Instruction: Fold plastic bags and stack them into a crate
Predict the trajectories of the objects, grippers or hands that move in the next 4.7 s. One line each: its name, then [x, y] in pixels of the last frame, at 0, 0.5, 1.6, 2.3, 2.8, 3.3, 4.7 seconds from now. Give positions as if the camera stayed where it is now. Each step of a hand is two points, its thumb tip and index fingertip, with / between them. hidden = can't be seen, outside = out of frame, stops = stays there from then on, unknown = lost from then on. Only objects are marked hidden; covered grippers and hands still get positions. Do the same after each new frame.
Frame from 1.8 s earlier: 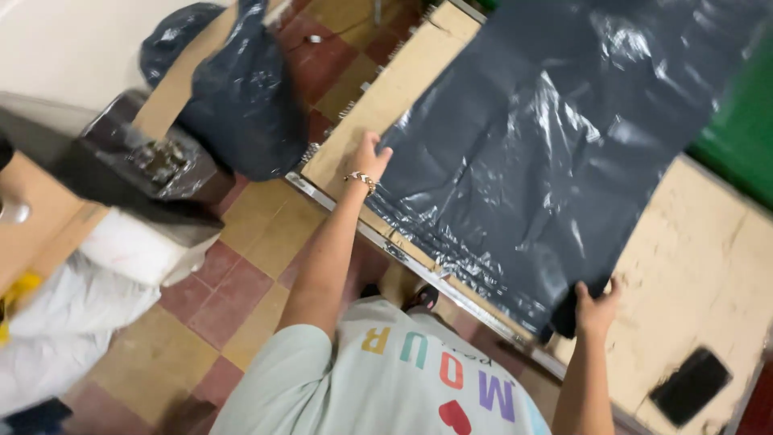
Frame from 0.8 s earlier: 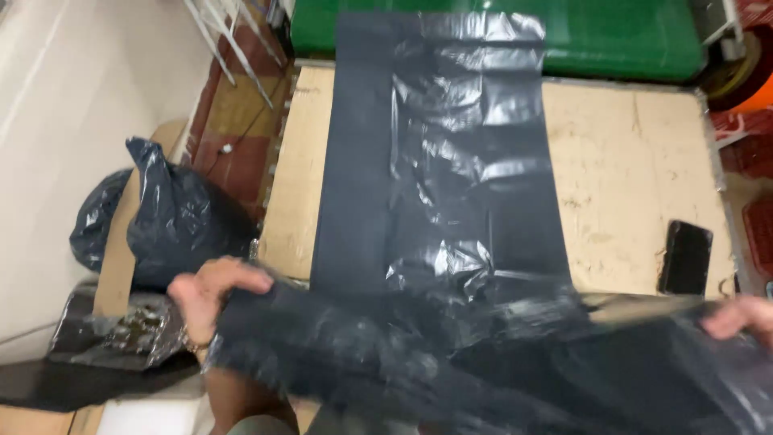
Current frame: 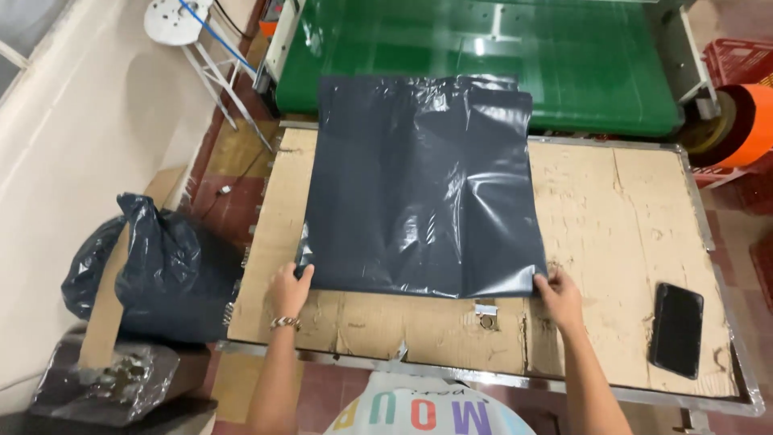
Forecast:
bunch of black plastic bags: [423, 187] [424, 239] [421, 244] [425, 276] [426, 268] [429, 254] [429, 263]
left hand: [313, 266]/[297, 267] [298, 326]/[288, 326] [403, 216]/[402, 183] [290, 215]/[289, 198] [333, 186]/[332, 181] [326, 290]/[327, 284] [391, 246]/[373, 212]
right hand: [536, 276]/[544, 281] [556, 343]/[569, 346] [500, 166]/[504, 153] [544, 244]/[528, 229] [509, 191]/[509, 182] [531, 291]/[534, 290] [452, 242]/[471, 210]

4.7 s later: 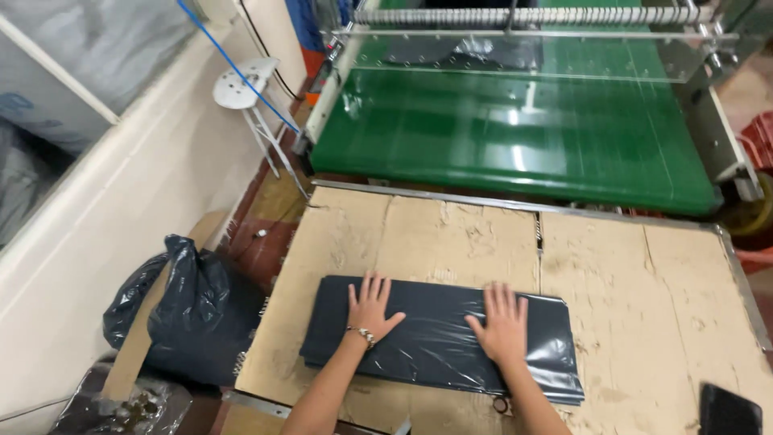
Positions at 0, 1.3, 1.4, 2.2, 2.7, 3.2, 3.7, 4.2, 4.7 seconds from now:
bunch of black plastic bags: [441, 336] [480, 357] [482, 358] [476, 361] [462, 371] [465, 375] outside outside outside
left hand: [404, 313]/[388, 277] [419, 339]/[410, 347] [416, 342]/[407, 347] [417, 347]/[408, 352] [398, 372]/[392, 372] [440, 323]/[432, 308] outside outside outside

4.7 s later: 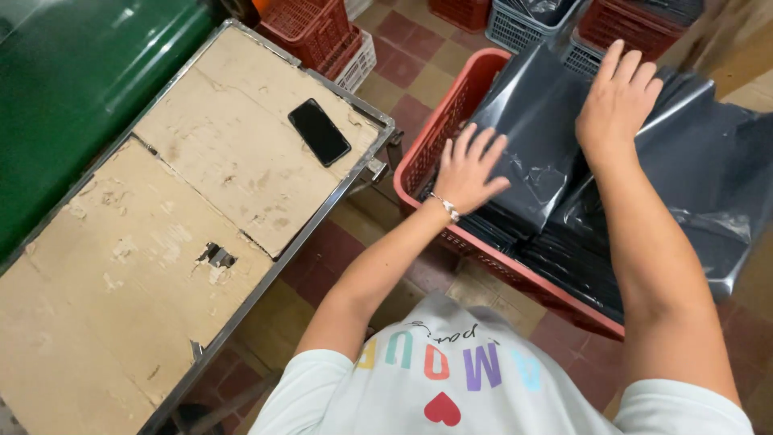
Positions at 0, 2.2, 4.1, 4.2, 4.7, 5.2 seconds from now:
left hand: [510, 182]/[503, 137] [103, 348]/[114, 356] [21, 242]/[40, 245] outside/[20, 246] [52, 356]/[78, 340] outside/[17, 350]
right hand: [595, 102]/[622, 40] [213, 213]/[214, 197] [244, 222]/[240, 205] [210, 216]/[214, 201] [178, 186]/[175, 198] [156, 212]/[158, 254]

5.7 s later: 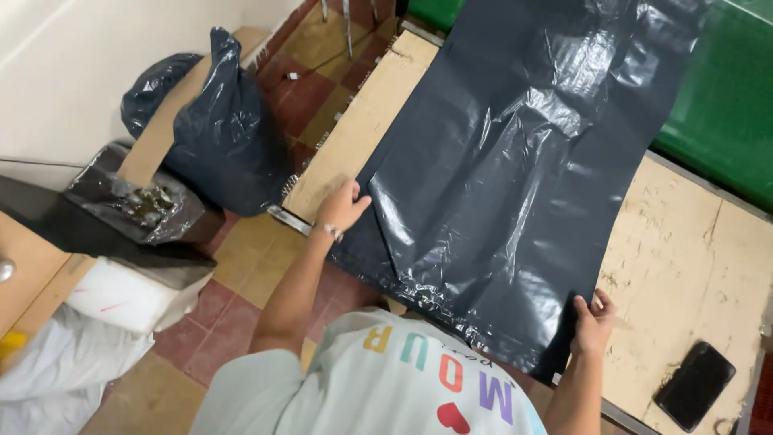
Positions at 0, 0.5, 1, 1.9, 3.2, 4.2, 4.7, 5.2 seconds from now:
bunch of black plastic bags: [525, 169] [519, 166] [507, 166] [530, 151] [560, 141] [537, 149] [553, 182] [556, 235]
left hand: [368, 199]/[358, 195] [387, 191]/[388, 179] [358, 194]/[356, 186] [343, 205]/[341, 203] [436, 266]/[443, 263] [372, 189]/[367, 191] [337, 167]/[339, 151] [323, 129]/[322, 141]
right hand: [579, 296]/[598, 289] [569, 297]/[586, 293] [565, 295]/[589, 293] [565, 294]/[587, 294] [623, 243]/[637, 232] [555, 294]/[564, 284] [642, 331]/[652, 326] outside

